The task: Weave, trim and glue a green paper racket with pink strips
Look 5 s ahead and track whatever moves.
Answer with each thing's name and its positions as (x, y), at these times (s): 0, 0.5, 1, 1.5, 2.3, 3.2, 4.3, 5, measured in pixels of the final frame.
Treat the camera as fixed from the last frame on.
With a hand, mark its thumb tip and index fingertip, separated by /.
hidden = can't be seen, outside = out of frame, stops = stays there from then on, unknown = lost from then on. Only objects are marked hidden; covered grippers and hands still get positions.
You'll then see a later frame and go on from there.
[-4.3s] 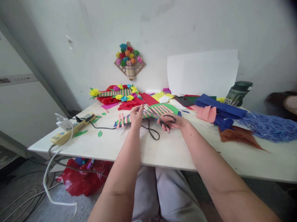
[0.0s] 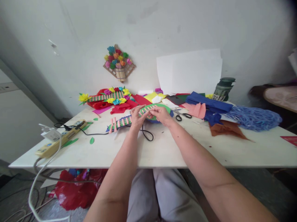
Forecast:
left hand: (149, 112)/(146, 106) (154, 119)/(144, 103) (151, 114)/(143, 103) (153, 116)/(145, 105) (131, 107)/(135, 113) (135, 107)/(139, 113) (146, 113)/(147, 115) (141, 109)/(140, 115)
right hand: (150, 111)/(149, 114) (150, 112)/(151, 117) (155, 108)/(156, 112) (149, 117)/(151, 119) (164, 101)/(165, 107) (150, 112)/(151, 113) (182, 96)/(180, 98) (168, 111)/(166, 110)

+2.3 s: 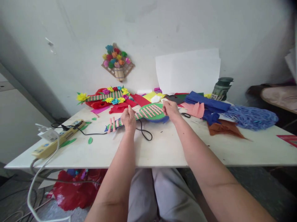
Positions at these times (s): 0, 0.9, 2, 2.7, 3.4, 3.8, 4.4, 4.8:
green paper racket with pink strips: (139, 115) (141, 114) (141, 115) (141, 115) (140, 113) (139, 106) (137, 105) (132, 105)
left hand: (130, 107)/(134, 113) (134, 106)/(137, 112) (144, 113)/(146, 115) (140, 109)/(139, 114) (144, 113)/(143, 119) (143, 110)/(143, 112) (138, 109)/(138, 110) (133, 109)/(134, 110)
right hand: (163, 100)/(164, 107) (149, 111)/(150, 112) (181, 96)/(179, 98) (167, 111)/(165, 109) (164, 114)/(163, 110) (164, 109)/(164, 104) (161, 110)/(161, 105) (168, 104)/(167, 104)

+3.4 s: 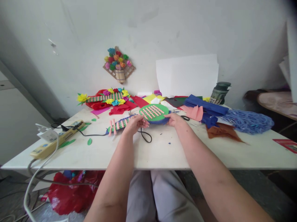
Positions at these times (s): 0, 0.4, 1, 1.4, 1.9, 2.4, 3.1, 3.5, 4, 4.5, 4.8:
green paper racket with pink strips: (140, 115) (139, 108) (137, 107) (132, 107) (129, 108) (130, 107) (127, 110) (127, 110) (121, 110) stops
black-handled scissors: (184, 117) (184, 117) (184, 117) (184, 117) (175, 113) (175, 118) (171, 106) (159, 113) (158, 113) (170, 121) (168, 118)
small blue paper scrap: hidden hidden hidden hidden hidden hidden hidden hidden (155, 117) (168, 108) (174, 104)
left hand: (145, 115)/(143, 121) (143, 112)/(143, 114) (138, 111)/(139, 112) (133, 111)/(134, 112) (130, 111)/(131, 112) (130, 112)/(130, 112) (128, 112)/(128, 111) (127, 111)/(127, 112) (123, 111)/(124, 112) stops
right hand: (163, 116)/(163, 112) (164, 111)/(164, 106) (161, 112)/(161, 107) (168, 106)/(167, 106) (176, 118)/(176, 116) (175, 118)/(176, 116) (173, 109)/(174, 108) (156, 112)/(155, 112) (159, 117)/(156, 113) (166, 115)/(167, 117) (168, 109)/(168, 111)

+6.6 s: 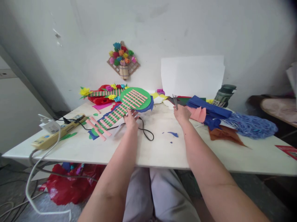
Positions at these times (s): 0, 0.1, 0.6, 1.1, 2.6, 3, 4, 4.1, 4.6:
green paper racket with pink strips: (124, 108) (125, 108) (126, 108) (127, 109) (131, 107) (131, 106) (132, 107) stops
black-handled scissors: (176, 104) (174, 103) (161, 108) (153, 118) (154, 115) stops
left hand: (129, 108)/(128, 109) (129, 108)/(129, 108) (130, 108)/(130, 109) (129, 109)/(130, 109) (134, 109)/(134, 108) stops
right hand: (176, 108)/(174, 108) (172, 107)/(171, 107) (159, 111)/(157, 109) (148, 120)/(152, 119) (150, 116)/(155, 116) (151, 116)/(155, 115) (151, 116)/(154, 114) (151, 116)/(153, 111) (152, 116)/(148, 111)

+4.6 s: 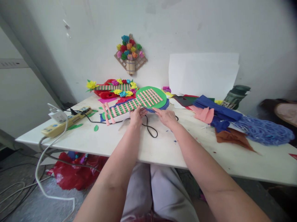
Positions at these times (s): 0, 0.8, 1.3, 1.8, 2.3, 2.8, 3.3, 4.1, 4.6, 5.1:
left hand: (140, 104)/(140, 103) (144, 106)/(145, 110) (150, 111)/(149, 107) (150, 111)/(150, 110) (149, 111)/(149, 110) (149, 110)/(150, 110) (150, 111)/(150, 111) stops
right hand: (157, 113)/(153, 108) (157, 114)/(153, 110) (157, 114)/(154, 110) (158, 113)/(155, 109) (158, 116)/(159, 116) (158, 115)/(158, 112) (158, 115)/(159, 116) (157, 116)/(156, 113) stops

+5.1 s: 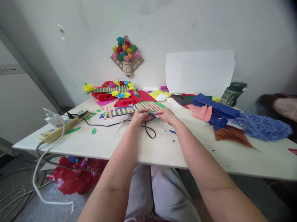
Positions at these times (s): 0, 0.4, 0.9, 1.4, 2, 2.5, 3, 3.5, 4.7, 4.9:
left hand: (149, 114)/(149, 110) (149, 113)/(149, 110) (149, 113)/(149, 111) (145, 108)/(146, 109) (139, 103)/(142, 107) (139, 106)/(141, 108) (142, 106)/(142, 107) (139, 104)/(140, 105) (137, 105)/(138, 105) (137, 105)/(138, 105)

